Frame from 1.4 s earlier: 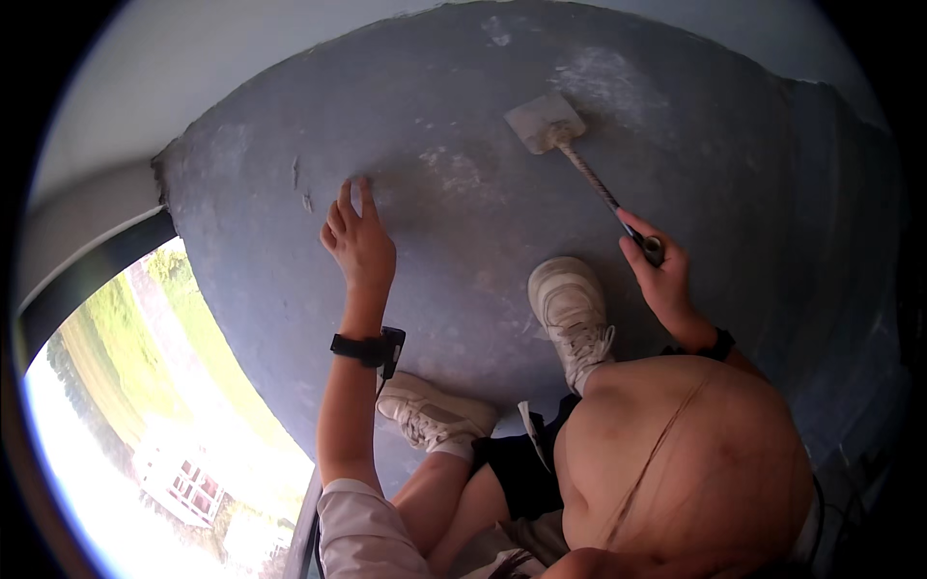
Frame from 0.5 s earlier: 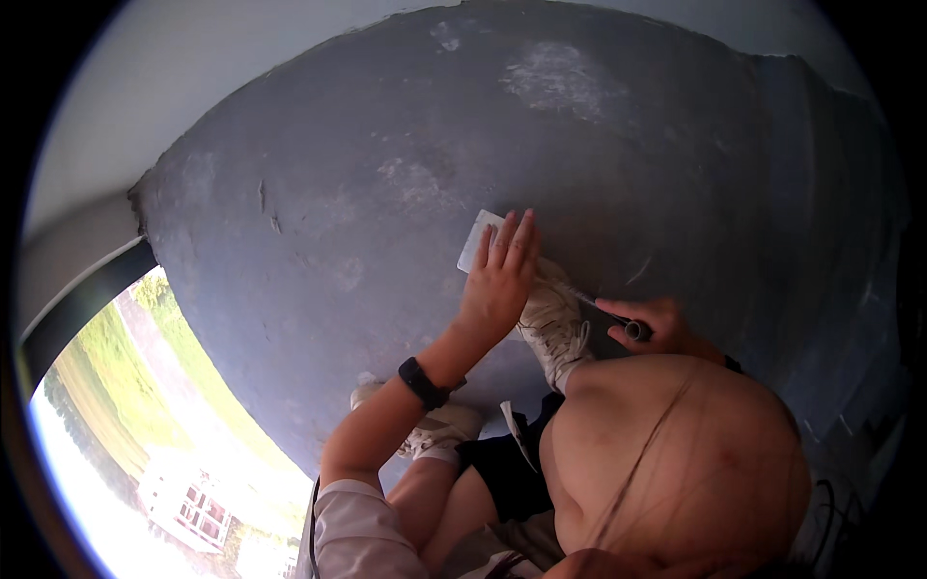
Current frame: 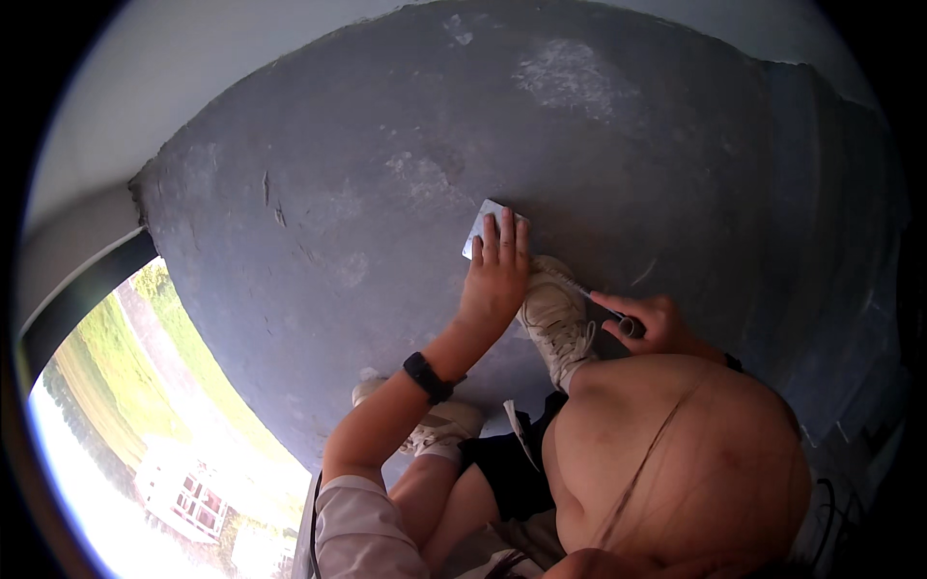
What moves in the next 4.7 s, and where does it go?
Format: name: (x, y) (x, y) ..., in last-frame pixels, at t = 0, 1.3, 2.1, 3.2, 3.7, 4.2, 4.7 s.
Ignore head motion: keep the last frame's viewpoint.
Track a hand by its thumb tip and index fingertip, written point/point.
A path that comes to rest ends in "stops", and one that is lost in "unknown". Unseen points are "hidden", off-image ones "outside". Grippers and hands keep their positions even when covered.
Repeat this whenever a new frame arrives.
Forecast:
long-handled metal scraper: (550, 272) (514, 228) (542, 271) (497, 236) (528, 262) stops
left hand: (515, 262)/(517, 221) (478, 208)/(472, 173) (502, 247)/(500, 211) (457, 215)/(457, 175) (490, 237)/(492, 203) (499, 239)/(500, 208) (497, 233)/(499, 205)
right hand: (604, 328)/(593, 294) (572, 278)/(554, 243) (596, 320)/(583, 291) (551, 289)/(533, 257) (580, 313)/(564, 286) (590, 324)/(571, 290) (591, 317)/(569, 284)

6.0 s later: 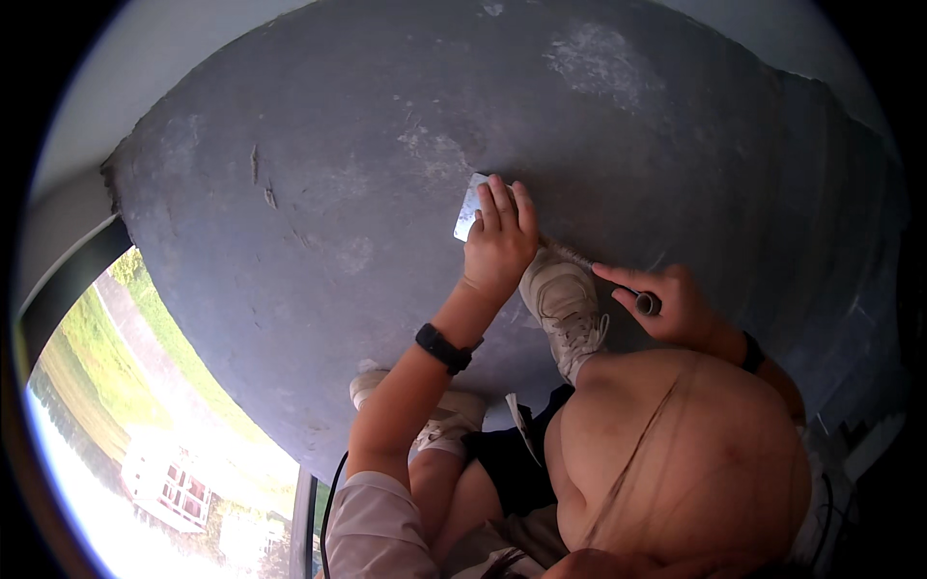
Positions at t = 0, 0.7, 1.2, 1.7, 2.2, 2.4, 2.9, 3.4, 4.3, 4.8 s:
long-handled metal scraper: (552, 246) (555, 241) (521, 225) (551, 261) (545, 248) (545, 246) (545, 243) (546, 240) (551, 233) (534, 236)
left hand: (511, 210)/(514, 181) (518, 207)/(512, 181) (474, 188)/(482, 156) (510, 222)/(518, 193) (502, 212)/(513, 181) (503, 208)/(513, 178) (508, 206)/(514, 178) (507, 202)/(513, 175) (500, 196)/(507, 169) (487, 190)/(496, 163)
right hand: (615, 293)/(596, 267) (619, 287)/(601, 263) (581, 281)/(568, 249) (604, 317)/(596, 288) (600, 307)/(591, 277) (602, 307)/(590, 278) (603, 300)/(589, 273) (608, 293)/(593, 269) (614, 278)/(597, 256) (587, 289)/(572, 259)

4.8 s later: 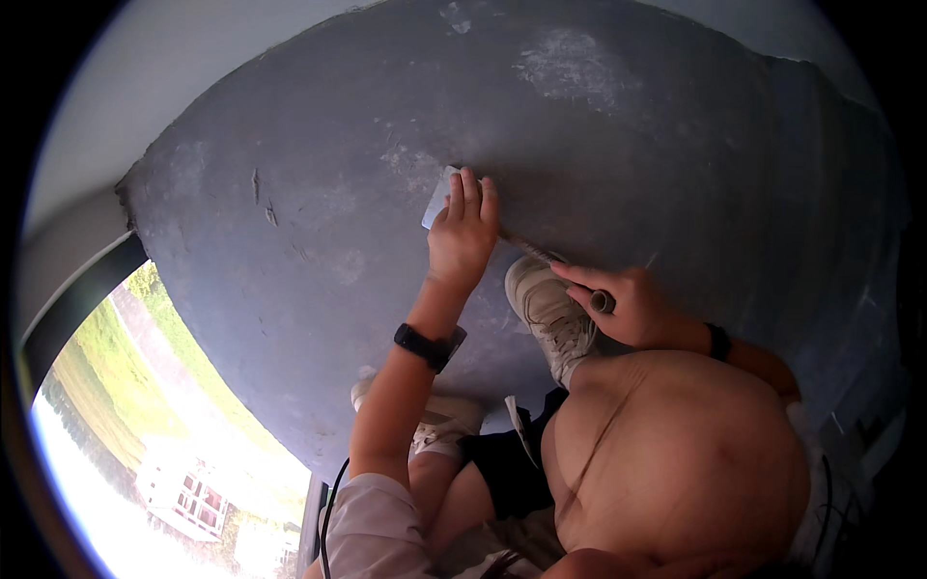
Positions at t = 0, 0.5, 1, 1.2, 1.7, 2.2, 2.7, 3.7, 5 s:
long-handled metal scraper: (517, 242) (495, 232) (489, 256) (488, 257) (501, 252) (514, 245) (527, 256) (529, 254) (526, 248)
left hand: (473, 201)/(479, 173) (462, 214)/(464, 188) (415, 191)/(421, 198) (410, 196)/(416, 204) (318, 184)/(317, 200) (330, 186)/(324, 188) (517, 253)/(530, 226) (516, 217)/(517, 208) (504, 211)/(521, 177)
right hand: (570, 292)/(553, 263) (558, 290)/(545, 258) (573, 312)/(554, 288) (572, 315)/(554, 288) (575, 309)/(563, 283) (585, 306)/(570, 281) (576, 311)/(565, 269) (590, 307)/(573, 273) (591, 303)/(576, 270)

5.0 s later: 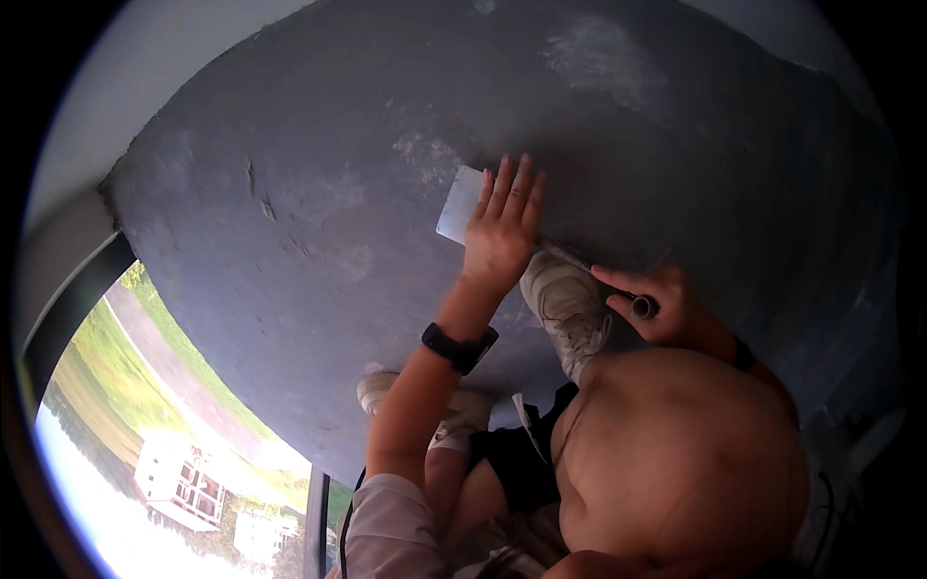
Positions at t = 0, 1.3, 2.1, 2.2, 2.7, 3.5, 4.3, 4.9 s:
long-handled metal scraper: (545, 246) (542, 247) (502, 227) (536, 249) (547, 251) (553, 247) (546, 247) (546, 243)
left hand: (520, 204)/(540, 171) (506, 201)/(513, 170) (453, 187)/(465, 143) (492, 212)/(506, 172) (505, 204)/(520, 176) (516, 201)/(533, 171) stops
right hand: (610, 304)/(597, 272) (601, 302)/(585, 273) (578, 281)/(554, 253) (604, 305)/(584, 276) (602, 300)/(587, 270) (608, 307)/(601, 270) (607, 299)/(594, 267) (606, 297)/(592, 263)

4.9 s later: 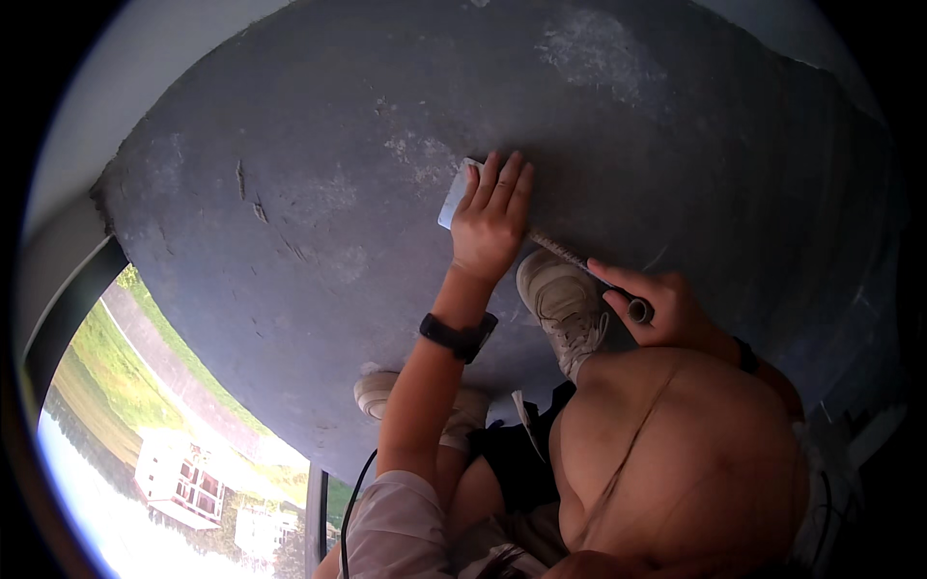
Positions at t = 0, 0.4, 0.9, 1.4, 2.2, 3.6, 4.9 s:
long-handled metal scraper: (543, 242) (524, 200) (549, 242) (551, 241) (557, 234) (553, 236) (554, 227)
left hand: (510, 191)/(526, 166) (494, 152)/(516, 127) (521, 196)/(537, 168) (529, 189)/(542, 161) (528, 183)/(546, 158) (563, 238)/(562, 228) (571, 224)/(566, 223)
right hand: (605, 297)/(591, 263) (586, 257)/(576, 221) (614, 296)/(602, 263) (606, 300)/(599, 266) (616, 289)/(603, 256) (604, 295)/(592, 253) (607, 272)/(594, 237)

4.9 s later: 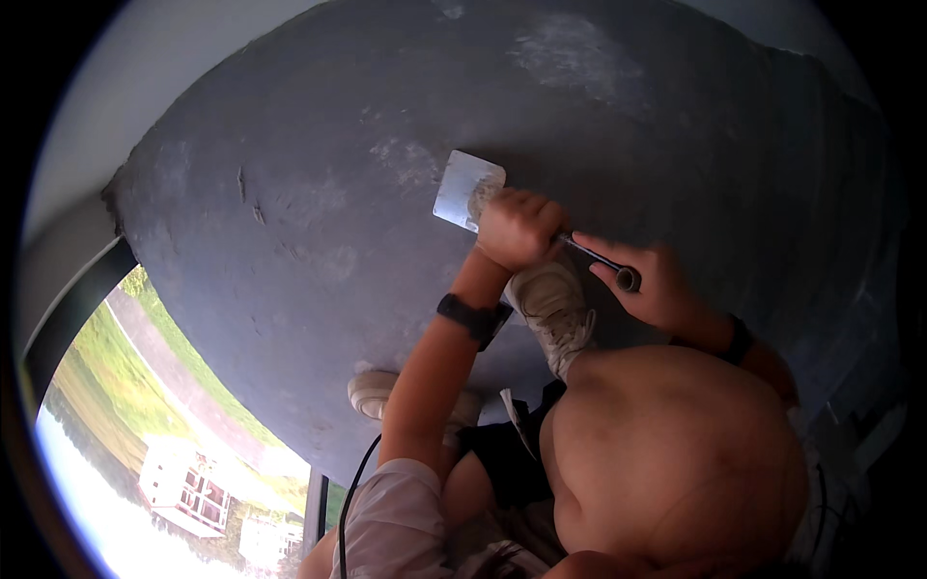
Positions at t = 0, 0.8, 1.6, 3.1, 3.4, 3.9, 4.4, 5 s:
long-handled metal scraper: (536, 224) (538, 255) (518, 248) (516, 246) (515, 245) (516, 242) (514, 205) (516, 249)
left hand: (555, 223)/(549, 221) (559, 261)/(555, 252) (488, 203)/(482, 173) (504, 191)/(492, 171) (505, 190)/(493, 171) (505, 190)/(493, 170) (513, 161)/(498, 126) (504, 210)/(490, 171)
right hand: (588, 266)/(573, 232) (593, 308)/(578, 276) (566, 350)/(562, 337) (558, 351)/(589, 343) (563, 350)/(595, 345) (566, 350)/(599, 341) (560, 320)/(592, 314) (573, 350)/(603, 339)

